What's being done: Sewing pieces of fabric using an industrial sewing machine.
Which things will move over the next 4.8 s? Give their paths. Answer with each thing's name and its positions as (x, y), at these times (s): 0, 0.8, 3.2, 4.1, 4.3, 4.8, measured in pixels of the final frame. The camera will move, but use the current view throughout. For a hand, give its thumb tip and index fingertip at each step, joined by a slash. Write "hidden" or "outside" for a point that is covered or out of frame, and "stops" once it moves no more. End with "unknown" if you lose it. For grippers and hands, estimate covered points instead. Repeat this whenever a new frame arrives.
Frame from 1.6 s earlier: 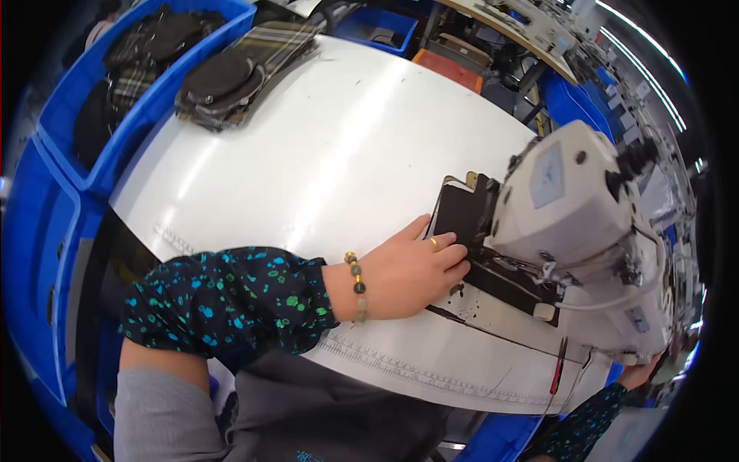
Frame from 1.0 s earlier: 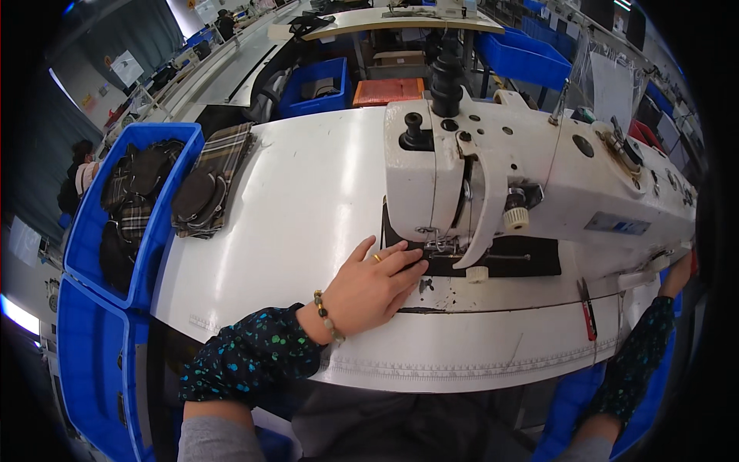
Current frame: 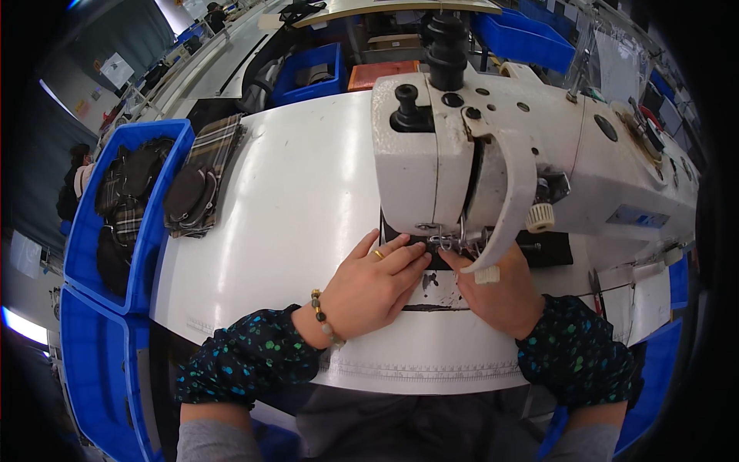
black fabric panel with zipper: (473, 251) (477, 247) (469, 315) (476, 302) stops
left hand: (410, 285)/(426, 260) (411, 280)/(423, 255) (440, 323)/(432, 265) (449, 321)/(439, 262) stops
right hand: (458, 273)/(468, 269) (463, 269)/(450, 255) unknown

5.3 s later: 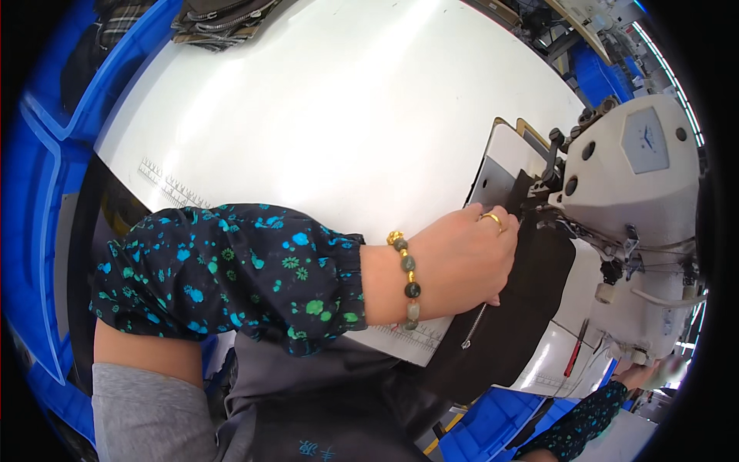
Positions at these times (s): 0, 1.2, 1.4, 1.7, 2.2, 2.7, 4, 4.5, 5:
black fabric panel with zipper: (522, 295) (503, 308) (507, 309) (508, 309) (513, 305) (515, 296) (567, 265) (564, 251) (550, 245)
left hand: (480, 301)/(501, 240) (468, 284)/(501, 228) (472, 293)/(505, 234) (473, 290)/(508, 233) (477, 285)/(511, 231) unknown
right hand: (658, 357)/(661, 351) (477, 299)/(508, 243) (480, 308)/(512, 248) (482, 308)/(514, 247) (484, 305)/(516, 242) (490, 301)/(540, 230) (541, 332)/(523, 297) (559, 324)/(536, 282) (585, 301)/(572, 280)

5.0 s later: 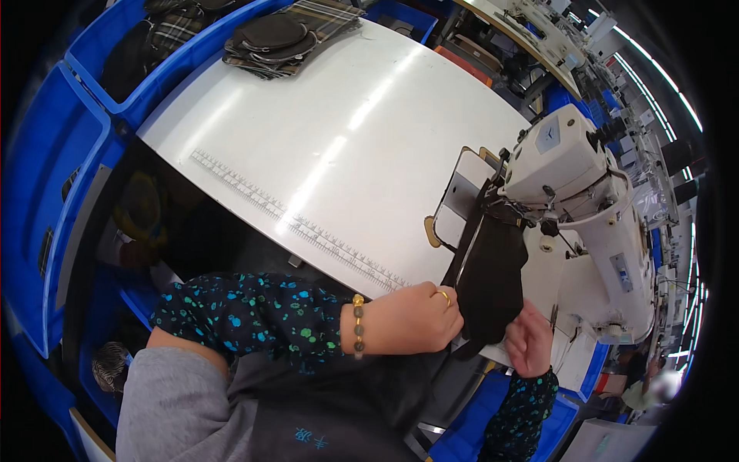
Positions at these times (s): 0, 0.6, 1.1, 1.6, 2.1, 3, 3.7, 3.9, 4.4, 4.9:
black fabric panel with zipper: (490, 271) (496, 276) (499, 278) (498, 279) (494, 278) (497, 276) (499, 269) (503, 263) (488, 259) (486, 259)
left hand: (434, 321)/(436, 315) (444, 328)/(445, 315) (445, 331)/(441, 318) (441, 331)/(439, 322) (420, 332)/(433, 318) (439, 305)/(467, 261) (453, 296)/(479, 256) (459, 280)/(481, 242) (446, 277)/(463, 238) (437, 301)/(456, 269)
right hand: (534, 316)/(518, 301) (477, 338)/(485, 309) (489, 305)/(503, 272) (475, 350)/(477, 328) (485, 347)/(493, 330) (442, 342)/(455, 317) (461, 316)/(485, 267) (465, 303)/(488, 254) (449, 300)/(472, 246) (446, 320)/(466, 274)

